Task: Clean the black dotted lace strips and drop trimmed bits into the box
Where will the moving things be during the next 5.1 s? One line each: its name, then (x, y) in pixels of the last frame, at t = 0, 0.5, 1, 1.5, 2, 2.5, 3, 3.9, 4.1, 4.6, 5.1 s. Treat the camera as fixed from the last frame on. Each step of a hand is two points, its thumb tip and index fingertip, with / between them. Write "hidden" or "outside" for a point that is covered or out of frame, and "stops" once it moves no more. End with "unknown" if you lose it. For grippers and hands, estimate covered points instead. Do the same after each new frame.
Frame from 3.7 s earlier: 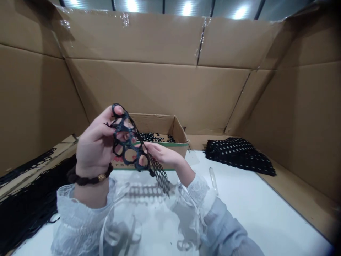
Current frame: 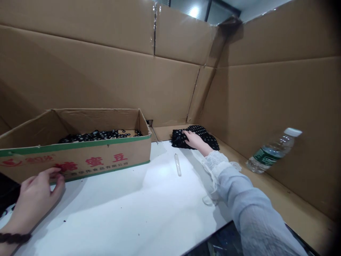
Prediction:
black dotted lace strip: hidden (197, 137) (195, 136) (234, 122) (180, 189) (155, 199) (161, 196) (156, 193) (155, 194) (152, 194) (151, 194)
white pen-shaped trimming tool: (177, 164) (177, 164) (177, 164) (177, 164) (177, 164) (177, 164) (177, 164) (177, 164) (176, 161) (173, 153) (156, 150)
right hand: (187, 141)/(183, 132) (186, 140)/(184, 129) (189, 135)/(192, 130) (256, 114)/(268, 110) (168, 167)/(164, 158) (134, 185)/(135, 173) (179, 199)/(178, 179) (176, 176)/(176, 176) (172, 167)/(172, 160) (182, 159)/(179, 154) (160, 143)/(160, 145)

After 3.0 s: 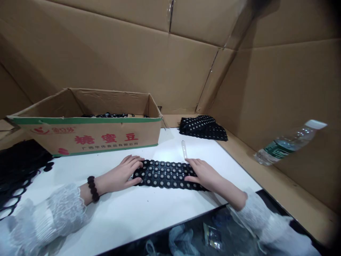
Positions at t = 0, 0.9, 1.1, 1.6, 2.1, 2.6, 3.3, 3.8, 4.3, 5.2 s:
black dotted lace strip: (168, 174) (163, 171) (162, 172) (160, 172) (159, 172) (156, 175) (156, 175) (159, 172) (161, 163) (158, 163)
white pen-shaped trimming tool: (184, 150) (184, 150) (183, 146) (180, 140) (167, 132) (152, 160) (147, 163) (146, 156) (138, 160) (137, 170)
left hand: (141, 178)/(143, 169) (129, 178)/(138, 173) (128, 176)/(137, 170) (128, 166)/(135, 161) (126, 167)/(128, 165) (125, 168)/(124, 170) (126, 166)/(125, 171) (127, 164)/(122, 171) (124, 167)/(118, 173) (124, 161)/(124, 157)
right hand: (184, 179)/(184, 162) (184, 158)/(183, 159) (179, 151)/(179, 145) (189, 145)/(186, 141) (171, 124)/(171, 126) (140, 159)/(146, 163) (131, 161)/(140, 169) (136, 151)/(139, 164) (133, 154)/(136, 155) (124, 162)/(126, 162)

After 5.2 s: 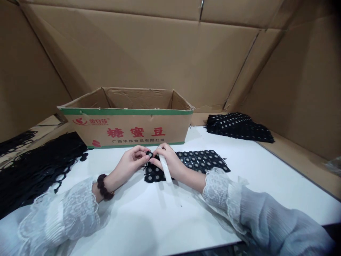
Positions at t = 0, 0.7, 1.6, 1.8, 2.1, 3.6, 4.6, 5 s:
black dotted lace strip: (188, 163) (187, 164) (186, 167) (186, 167) (186, 167) (176, 172) (184, 169) (183, 168)
white pen-shaped trimming tool: (165, 168) (167, 166) (168, 165) (167, 167) (169, 163) (173, 118) (169, 158) (170, 158)
left hand: (151, 157)/(150, 153) (154, 160)/(149, 163) (151, 161)/(149, 163) (152, 161)/(149, 166) (153, 162)/(149, 168) (145, 165)/(150, 161) (146, 167)/(147, 162) (147, 166)/(145, 158)
right hand: (151, 158)/(153, 158) (153, 155)/(154, 157) (154, 157)/(155, 159) (155, 158)/(155, 159) (155, 158)/(156, 162) (162, 102)/(162, 104) (154, 164)/(159, 172) (154, 161)/(159, 171)

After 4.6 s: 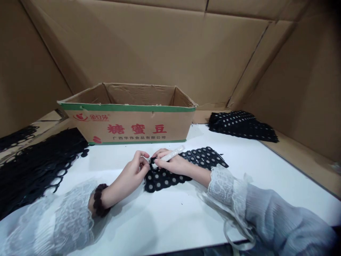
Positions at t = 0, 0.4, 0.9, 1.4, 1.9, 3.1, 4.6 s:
white pen-shaped trimming tool: (170, 156) (172, 155) (169, 159) (173, 155) (173, 156) (182, 149) (177, 151)
left hand: (148, 163)/(149, 159) (149, 163)/(146, 155) (149, 159)/(142, 155) (148, 160)/(145, 151) (146, 161)/(146, 162) (156, 154)/(158, 152) (152, 152)/(152, 151)
right hand: (155, 161)/(161, 169) (156, 158)/(161, 168) (154, 157)/(158, 163) (156, 155)/(161, 163) (156, 156)/(161, 165) (168, 150)/(171, 159) (162, 147)/(165, 157)

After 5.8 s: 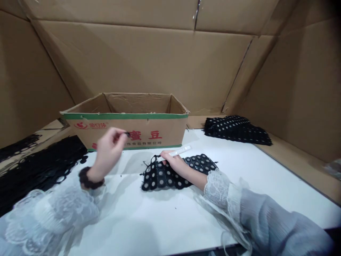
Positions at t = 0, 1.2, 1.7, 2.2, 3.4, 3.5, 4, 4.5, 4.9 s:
black dotted lace strip: (178, 174) (179, 171) (179, 171) (179, 171) (180, 170) (180, 169) stops
white pen-shaped trimming tool: (176, 152) (174, 154) (172, 156) (174, 157) (173, 157) (174, 156) (169, 160) (164, 159) (170, 157)
left hand: (129, 136)/(129, 135) (153, 162)/(152, 166) (152, 162)/(148, 168) (151, 163)/(149, 167) (148, 164)/(147, 167) (147, 165)/(148, 166) (144, 163)/(140, 157) stops
right hand: (162, 153)/(167, 163) (160, 155)/(165, 165) (157, 156)/(161, 165) (158, 156)/(163, 166) (158, 159)/(163, 169) (157, 157)/(161, 167) (152, 158)/(158, 167) (150, 159)/(154, 166) (153, 157)/(158, 166)

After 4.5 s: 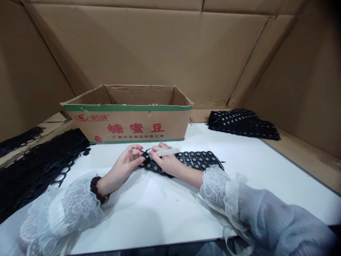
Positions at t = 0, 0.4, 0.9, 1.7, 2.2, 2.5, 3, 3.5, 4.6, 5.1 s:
white pen-shaped trimming tool: (166, 152) (171, 150) (170, 148) (179, 148) (170, 156) (169, 158) (164, 162) (164, 162) (177, 150) (175, 153)
left hand: (146, 157)/(143, 150) (146, 157)/(142, 148) (103, 110)/(99, 106) (145, 155)/(145, 160) (142, 168)/(143, 156) (142, 165)/(140, 154) (144, 166)/(143, 157) (139, 164)/(135, 166) (146, 156)/(148, 154) (146, 156)/(143, 160)
right hand: (151, 152)/(155, 158) (154, 150)/(159, 159) (156, 150)/(160, 160) (162, 142)/(162, 153) (151, 158)/(153, 169) (150, 160)/(151, 170) (148, 162)/(156, 170) (149, 162)/(157, 170) (161, 149)/(161, 158) (156, 153)/(161, 160)

